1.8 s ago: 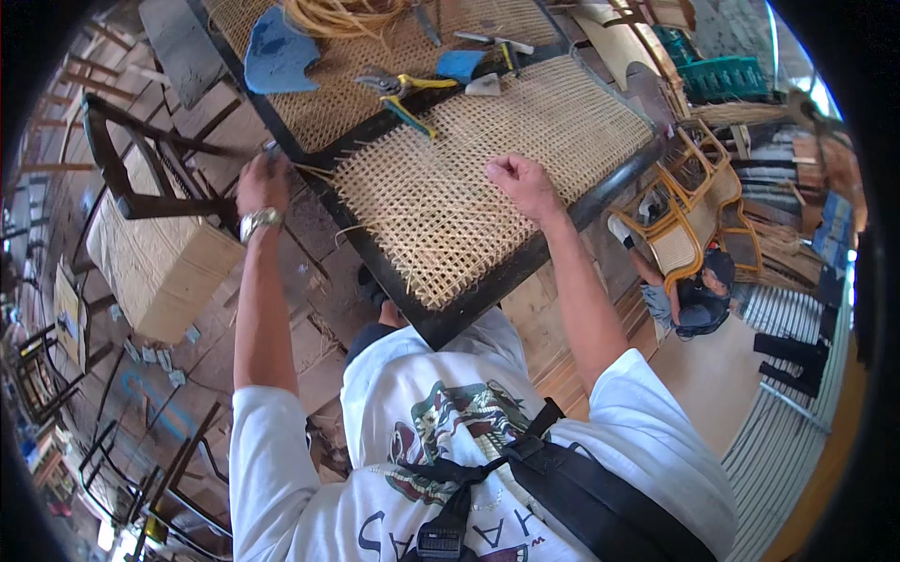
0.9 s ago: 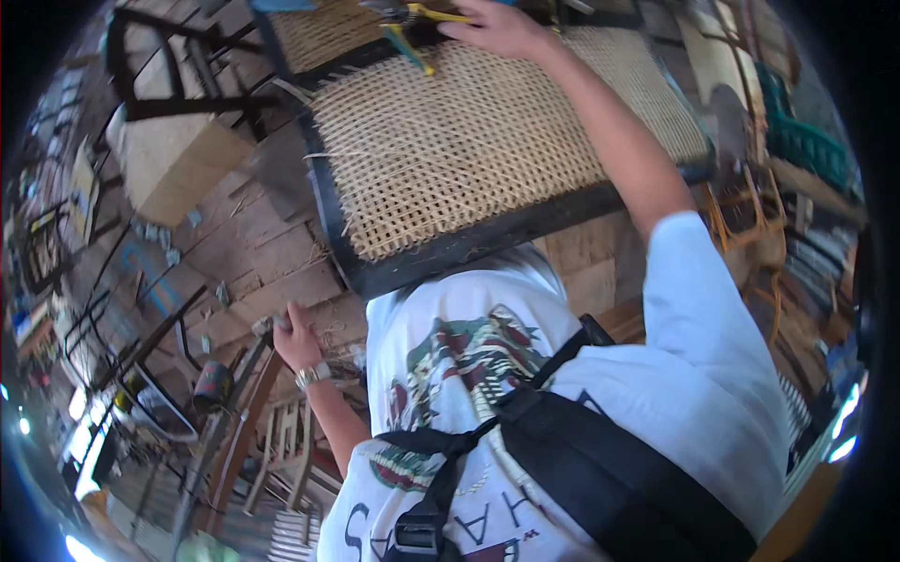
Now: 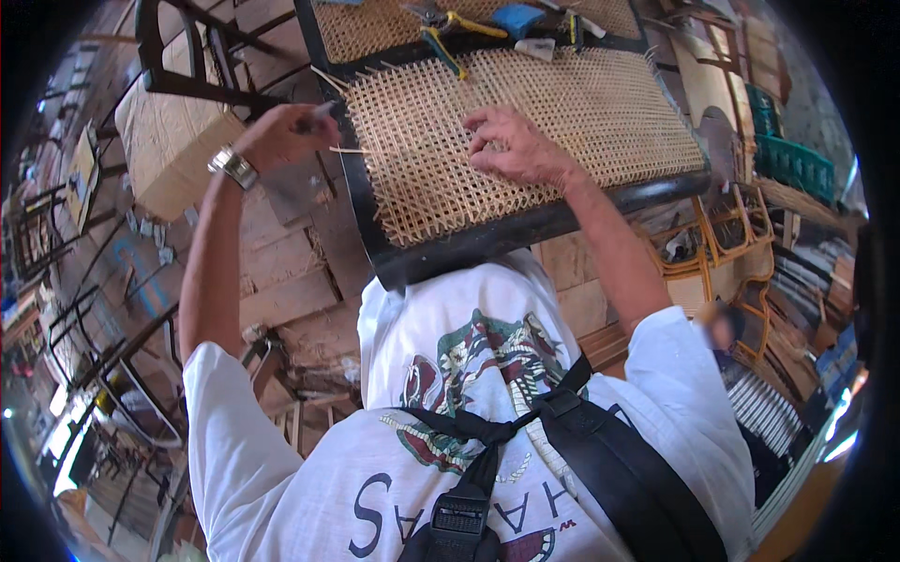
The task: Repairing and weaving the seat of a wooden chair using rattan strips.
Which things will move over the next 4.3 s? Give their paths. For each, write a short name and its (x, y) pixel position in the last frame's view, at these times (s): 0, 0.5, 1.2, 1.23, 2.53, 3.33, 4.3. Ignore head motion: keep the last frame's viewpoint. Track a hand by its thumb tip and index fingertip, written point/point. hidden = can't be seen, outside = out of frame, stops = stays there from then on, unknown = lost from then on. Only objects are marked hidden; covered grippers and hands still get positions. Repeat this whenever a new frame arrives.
small metal knife: (318, 114) (342, 105) (214, 33) (221, 23) (396, 134) (309, 11) (399, 74)
white wax lump: (536, 49) (535, 45) (508, 101) (501, 107) hidden (516, 142) hidden
long thin rattan strip: (352, 150) (403, 123) (417, 114) (419, 109) (464, 153) (429, 90) hidden
left hand: (343, 140)/(329, 142) (371, 104)/(380, 116) (266, 17)/(270, 18) (278, 1)/(281, 2) (422, 121)/(423, 126) (341, 4)/(324, 14) (428, 69)/(442, 83)
right hand: (476, 163)/(476, 152) (497, 70)/(519, 47) (505, 93)/(489, 91) (496, 105)/(479, 100) outside (499, 145)/(510, 137) unknown

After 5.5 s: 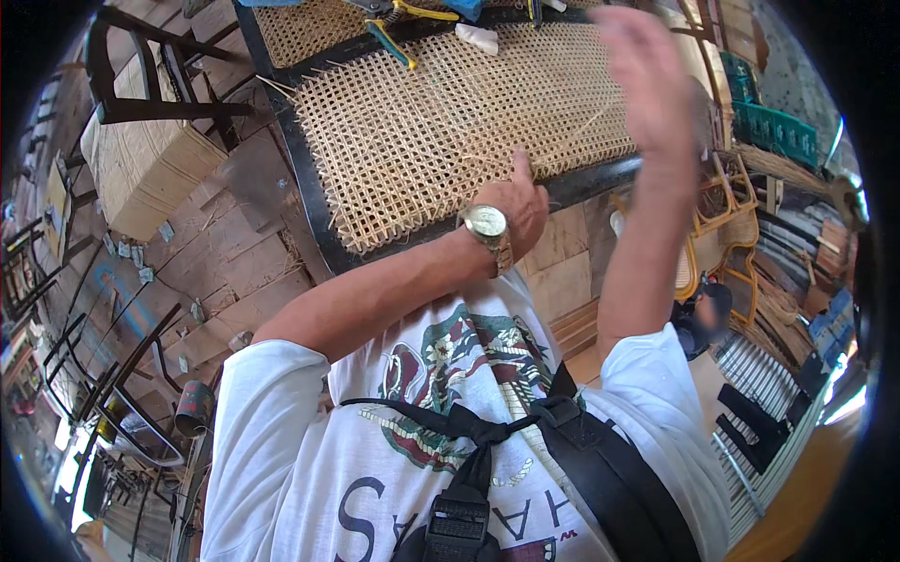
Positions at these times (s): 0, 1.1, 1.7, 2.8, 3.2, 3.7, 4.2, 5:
small metal knife: hidden hidden (439, 155) (399, 136) (407, 138) (418, 141) (428, 143) (407, 148)
long thin rattan strip: (541, 119) (458, 148) (449, 155) (445, 135) (444, 149) (446, 150) (440, 151) (430, 140)
left hand: (528, 205)/(518, 203) (432, 143)/(417, 145) (430, 160)/(412, 164) (398, 130)/(380, 139) (410, 148)/(400, 151) (425, 153)/(412, 159) (436, 149)/(403, 160) (404, 143)/(391, 146)
right hand: (608, 35)/(595, 27) (475, 152)/(475, 149) (460, 154)/(467, 153) (453, 133)/(456, 137) (468, 140)/(474, 142) (460, 147)/(467, 144) (453, 154)/(457, 148) (445, 135)/(450, 131)

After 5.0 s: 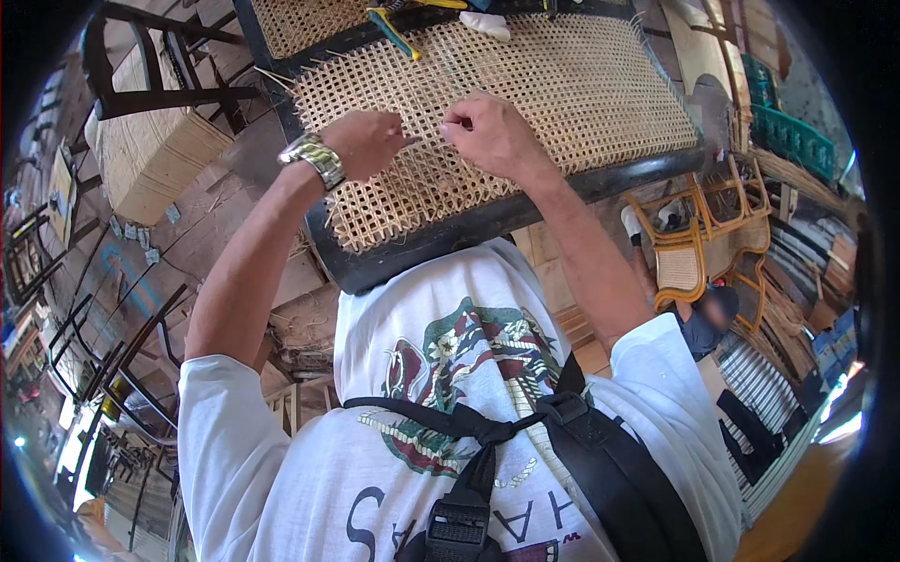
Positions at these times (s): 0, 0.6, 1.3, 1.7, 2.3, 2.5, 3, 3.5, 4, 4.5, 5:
small metal knife: (409, 142) (424, 145) hidden hidden hidden hidden hidden (264, 93) (355, 121) (411, 120) (283, 94)
long thin rattan strip: (433, 135) (428, 146) (427, 141) (383, 121) (428, 136) (427, 133) (421, 134) (437, 131) (458, 127) (478, 155) (469, 159)
left hand: (406, 137)/(393, 140) (413, 143)/(394, 150) (316, 91)/(292, 94) (316, 100)/(310, 108) (393, 137)/(384, 134) (392, 137)/(386, 136) (411, 132)/(387, 144) (278, 103)/(246, 122) (371, 132)/(353, 130) (420, 145)/(386, 132) (297, 109)/(270, 110)
right hand: (449, 130)/(454, 125) (434, 142)/(446, 141) (444, 147)/(440, 140) (396, 136)/(393, 133) (442, 130)/(450, 129) (442, 129)/(449, 129) (424, 140)/(431, 134) (529, 175)/(517, 174) (472, 125)/(468, 133) (469, 158)/(478, 152) (468, 160)/(471, 158)

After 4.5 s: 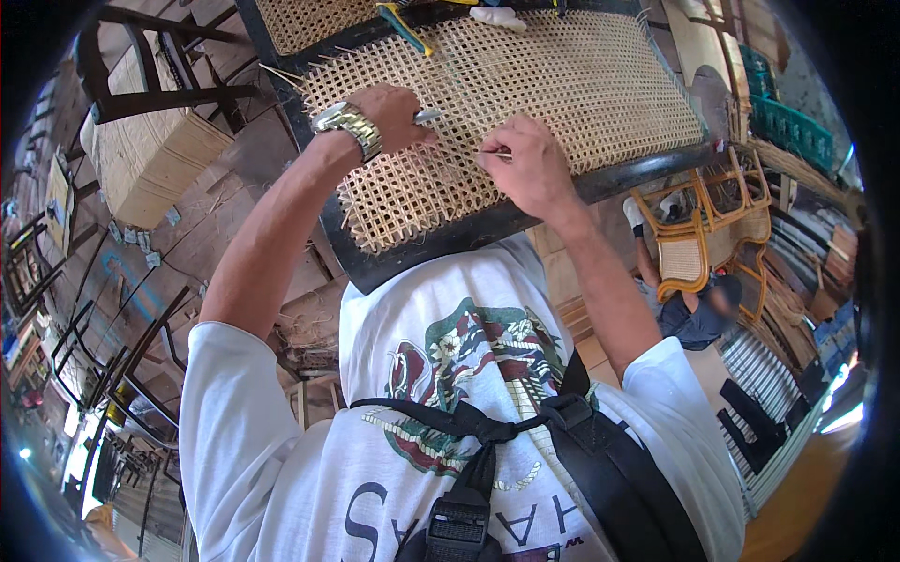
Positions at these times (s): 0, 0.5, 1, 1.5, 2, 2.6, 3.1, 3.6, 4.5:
small metal knife: (425, 117) (290, 91) (225, 87) (311, 105) (406, 137) hidden hidden (372, 88) hidden
long thin rattan strip: (494, 153) (484, 157) (424, 59) (453, 116) (442, 133) (423, 128) (426, 127) (376, 87) (420, 119)
left hand: (434, 142)/(399, 129) (305, 107)/(277, 108) (245, 91)/(218, 104) (433, 173)/(451, 149) (394, 133)/(377, 139) (399, 136)/(390, 139) (417, 125)/(390, 146) (355, 91)/(319, 92) (398, 123)/(371, 134)
right hand: (485, 155)/(493, 150) (484, 158)/(486, 156) (445, 68)/(433, 74) (460, 106)/(463, 101) (446, 124)/(454, 118) (434, 128)/(442, 123) (436, 123)/(446, 122) (395, 95)/(391, 96) (433, 120)/(442, 119)

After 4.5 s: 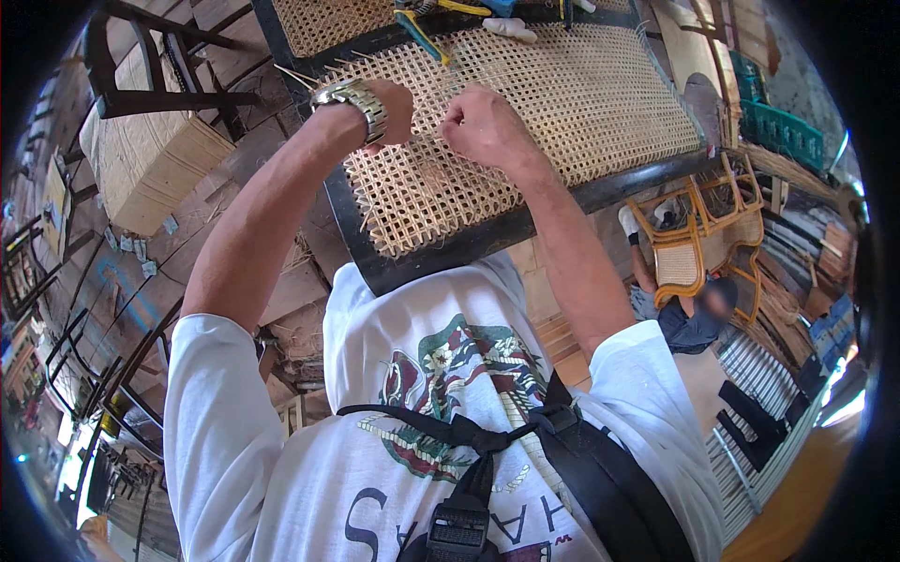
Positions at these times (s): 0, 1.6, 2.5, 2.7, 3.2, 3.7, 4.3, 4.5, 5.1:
small metal knife: hidden (393, 127) hidden hidden hidden hidden (401, 126) (362, 114) (243, 93)
long thin rattan strip: (433, 126) (418, 122) (418, 129) (420, 127) (381, 92) (412, 122) (407, 127) (408, 125) (396, 124)
left hand: (411, 130)/(384, 140) (397, 122)/(372, 136) (416, 126)/(383, 144) (353, 112)/(334, 106) (349, 83)/(327, 85) (376, 121)/(369, 121) (389, 131)/(375, 134) (406, 131)/(373, 139) (275, 103)/(240, 122)
right hand: (447, 128)/(454, 127) (435, 119)/(440, 119) (428, 130)/(429, 126) (434, 131)/(431, 128) (403, 101)/(405, 103) (429, 118)/(439, 118) (407, 130)/(419, 132) (411, 134)/(417, 131) (487, 157)/(475, 179)

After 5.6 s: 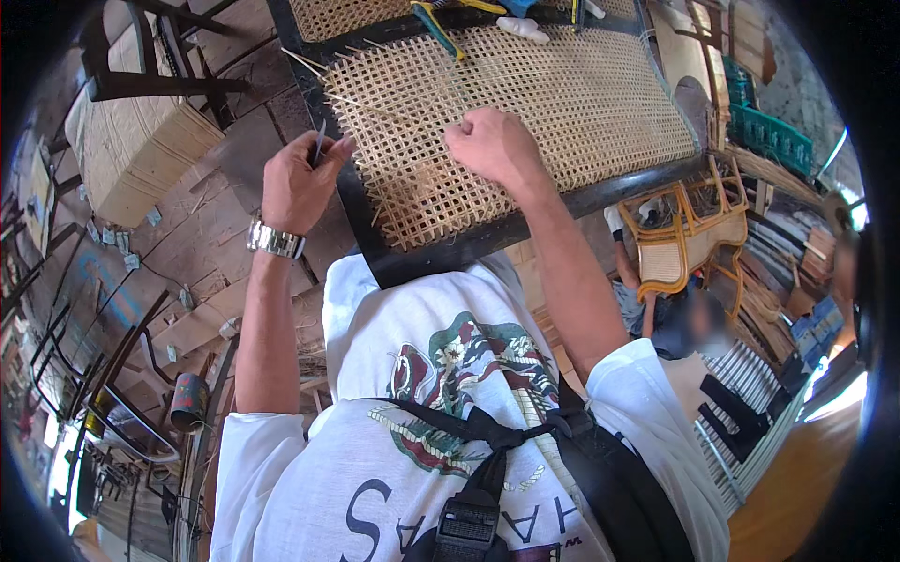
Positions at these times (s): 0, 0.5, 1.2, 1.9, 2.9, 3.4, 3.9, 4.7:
small metal knife: (318, 145) (300, 183) (371, 100) (322, 93) (342, 96) (342, 67) (384, 100) (232, 81)
long thin rattan strip: (394, 117) (467, 138) (468, 145) (458, 136) (471, 136) (463, 140) (467, 146) (432, 129)
left hand: (350, 144)/(330, 157) (329, 178)/(320, 191) (372, 108)/(360, 99) (352, 104)/(337, 104) (374, 99)/(362, 103) (347, 82)/(335, 72) (395, 120)/(368, 114) (246, 91)/(228, 98)
right hand: (453, 133)/(471, 149) (481, 138)/(479, 139) (467, 137)/(476, 138) (471, 144)/(488, 145) (476, 133)/(484, 145) (461, 145)/(468, 140) (464, 147)/(466, 144) (549, 163)/(553, 150)

